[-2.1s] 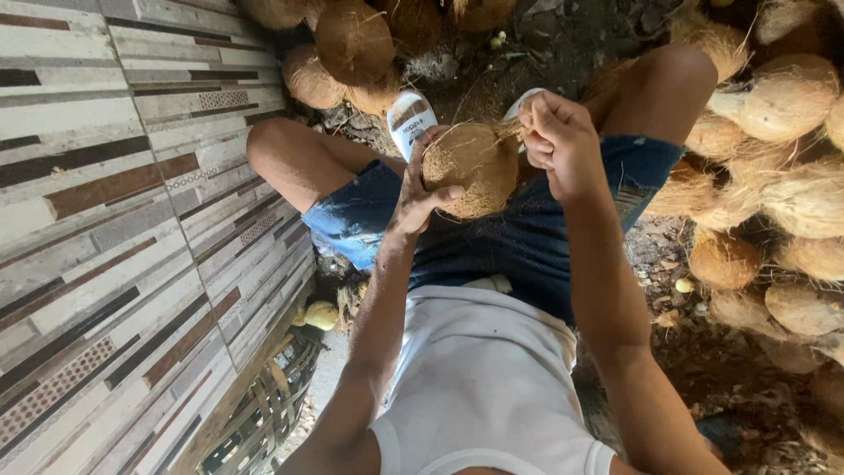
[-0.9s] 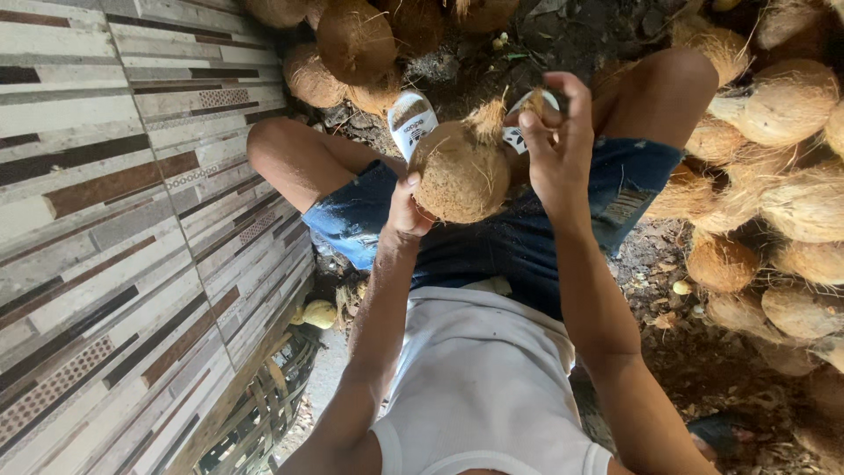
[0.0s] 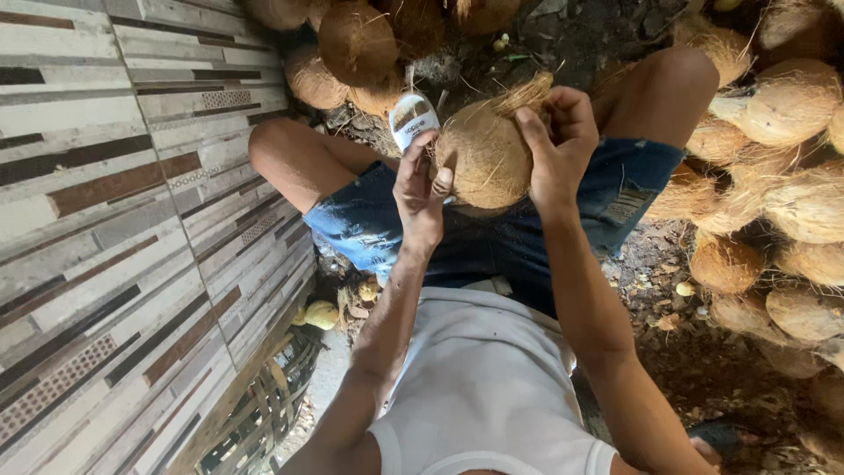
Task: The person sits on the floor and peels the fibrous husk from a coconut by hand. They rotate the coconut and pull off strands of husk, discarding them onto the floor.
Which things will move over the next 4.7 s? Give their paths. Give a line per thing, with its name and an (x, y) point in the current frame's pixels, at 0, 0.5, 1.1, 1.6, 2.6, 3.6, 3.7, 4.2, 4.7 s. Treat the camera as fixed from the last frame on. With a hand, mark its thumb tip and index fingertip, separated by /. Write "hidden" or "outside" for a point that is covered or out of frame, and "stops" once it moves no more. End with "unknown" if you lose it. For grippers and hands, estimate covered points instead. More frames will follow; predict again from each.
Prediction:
brown coconut with husk tuft: (485, 156) (474, 159) (496, 179) (476, 178) (468, 171) (475, 167) (476, 169) (473, 168) (480, 175)
left hand: (448, 178)/(431, 142) (450, 184)/(440, 149) (435, 175)/(488, 172) (410, 182)/(458, 151) (440, 196)/(434, 137) (440, 178)/(441, 124) (438, 177)/(438, 127) (454, 181)/(435, 123) (441, 187)/(440, 136)
right hand: (525, 114)/(543, 113) (496, 132)/(522, 127) (537, 139)/(531, 137) (538, 123)/(535, 117) (503, 146)/(510, 158) (536, 119)/(535, 137) (534, 117)/(535, 136) (516, 126)/(526, 153) (534, 128)/(532, 153)

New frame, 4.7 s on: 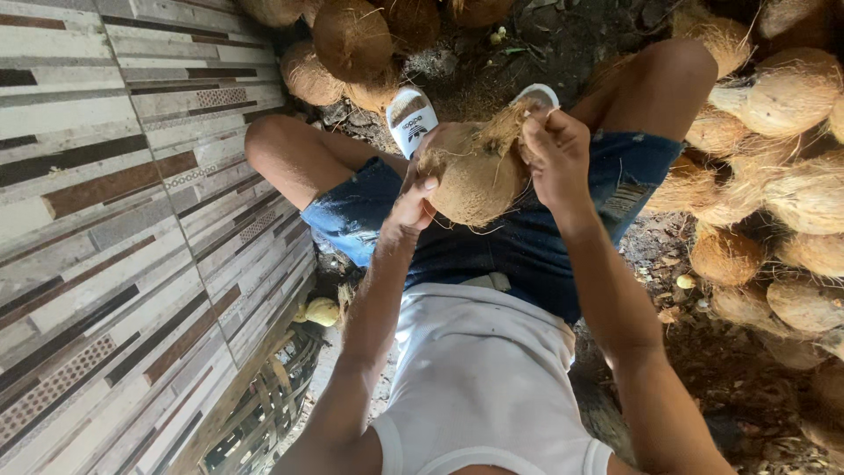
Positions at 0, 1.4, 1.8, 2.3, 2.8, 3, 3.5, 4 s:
left hand: (436, 184)/(434, 133) (444, 177)/(441, 135) (438, 175)/(434, 136) (435, 187)/(439, 136) (433, 186)/(429, 130) (434, 189)/(429, 130) (451, 199)/(438, 135) (436, 178)/(431, 126)
right hand: (527, 124)/(526, 148) (516, 103)/(516, 135) (538, 115)/(541, 148) (514, 112)/(508, 102) (511, 129)/(514, 99) (511, 129)/(514, 116) (502, 125)/(517, 136) (528, 126)/(519, 138)

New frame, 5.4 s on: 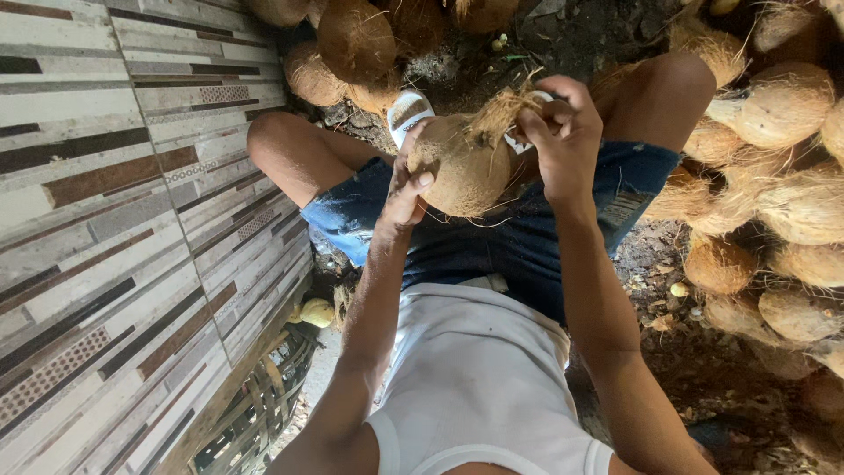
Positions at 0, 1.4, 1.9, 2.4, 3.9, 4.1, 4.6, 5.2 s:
brown coconut with husk tuft: (460, 165) (478, 173) (468, 168) (469, 167) (463, 172) (461, 170) (468, 170) (478, 173)
left hand: (434, 181)/(430, 128) (444, 182)/(443, 115) (448, 183)/(432, 126) (443, 177)/(432, 117) (433, 186)/(427, 118) (432, 184)/(425, 119) (443, 184)/(437, 125) (439, 180)/(445, 125)
right hand: (522, 117)/(537, 95) (532, 125)/(519, 124) (516, 145)/(526, 174) (531, 130)/(523, 128) (506, 143)/(516, 114) (525, 132)/(523, 113) (525, 119)/(523, 126) (544, 125)/(536, 126)

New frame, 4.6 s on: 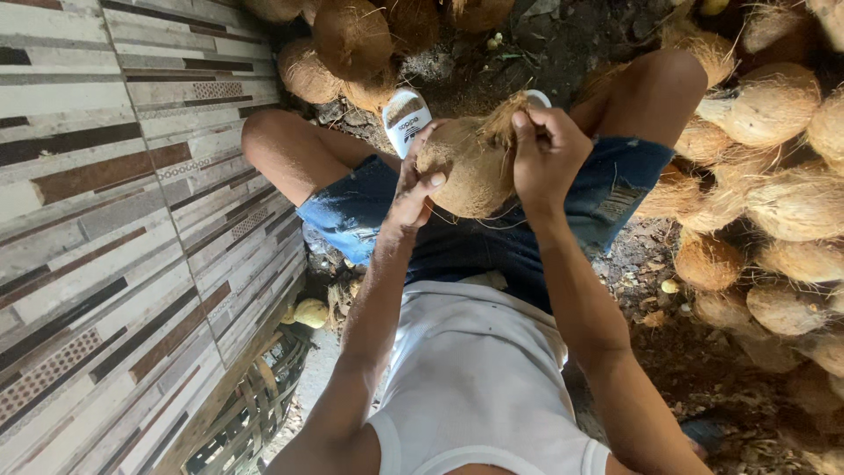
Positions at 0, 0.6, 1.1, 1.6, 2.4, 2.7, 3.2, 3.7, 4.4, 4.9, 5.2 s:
brown coconut with husk tuft: (468, 166) (478, 169) (472, 165) (458, 162) (458, 167) (459, 175) (459, 171) (450, 172) (457, 168) (467, 169) (467, 168)
left hand: (444, 181)/(437, 122) (439, 176)/(444, 121) (441, 174)/(438, 114) (406, 175)/(419, 118) (418, 186)/(429, 116) (412, 189)/(439, 120) (416, 189)/(432, 118) (407, 188)/(424, 135) (423, 181)/(418, 108) (433, 184)/(440, 115) (430, 185)/(439, 121)
right hand: (526, 115)/(523, 123) (546, 120)/(539, 122) (514, 128)/(525, 129) (517, 123)/(528, 115) (494, 125)/(504, 134) (509, 128)/(512, 137) (504, 127)/(515, 128) (492, 157)/(502, 139) (490, 123)/(497, 108) (519, 111)/(517, 117) (520, 120)/(525, 102)

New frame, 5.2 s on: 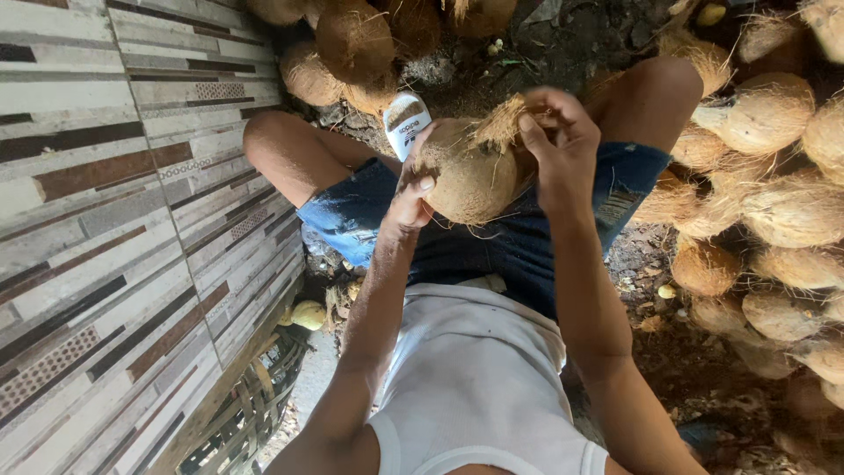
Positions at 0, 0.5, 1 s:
left hand: (431, 187)/(441, 124) (434, 185)/(426, 113) (425, 172)/(436, 134)
right hand: (521, 123)/(526, 105) (516, 128)/(516, 141) (529, 138)/(532, 142)

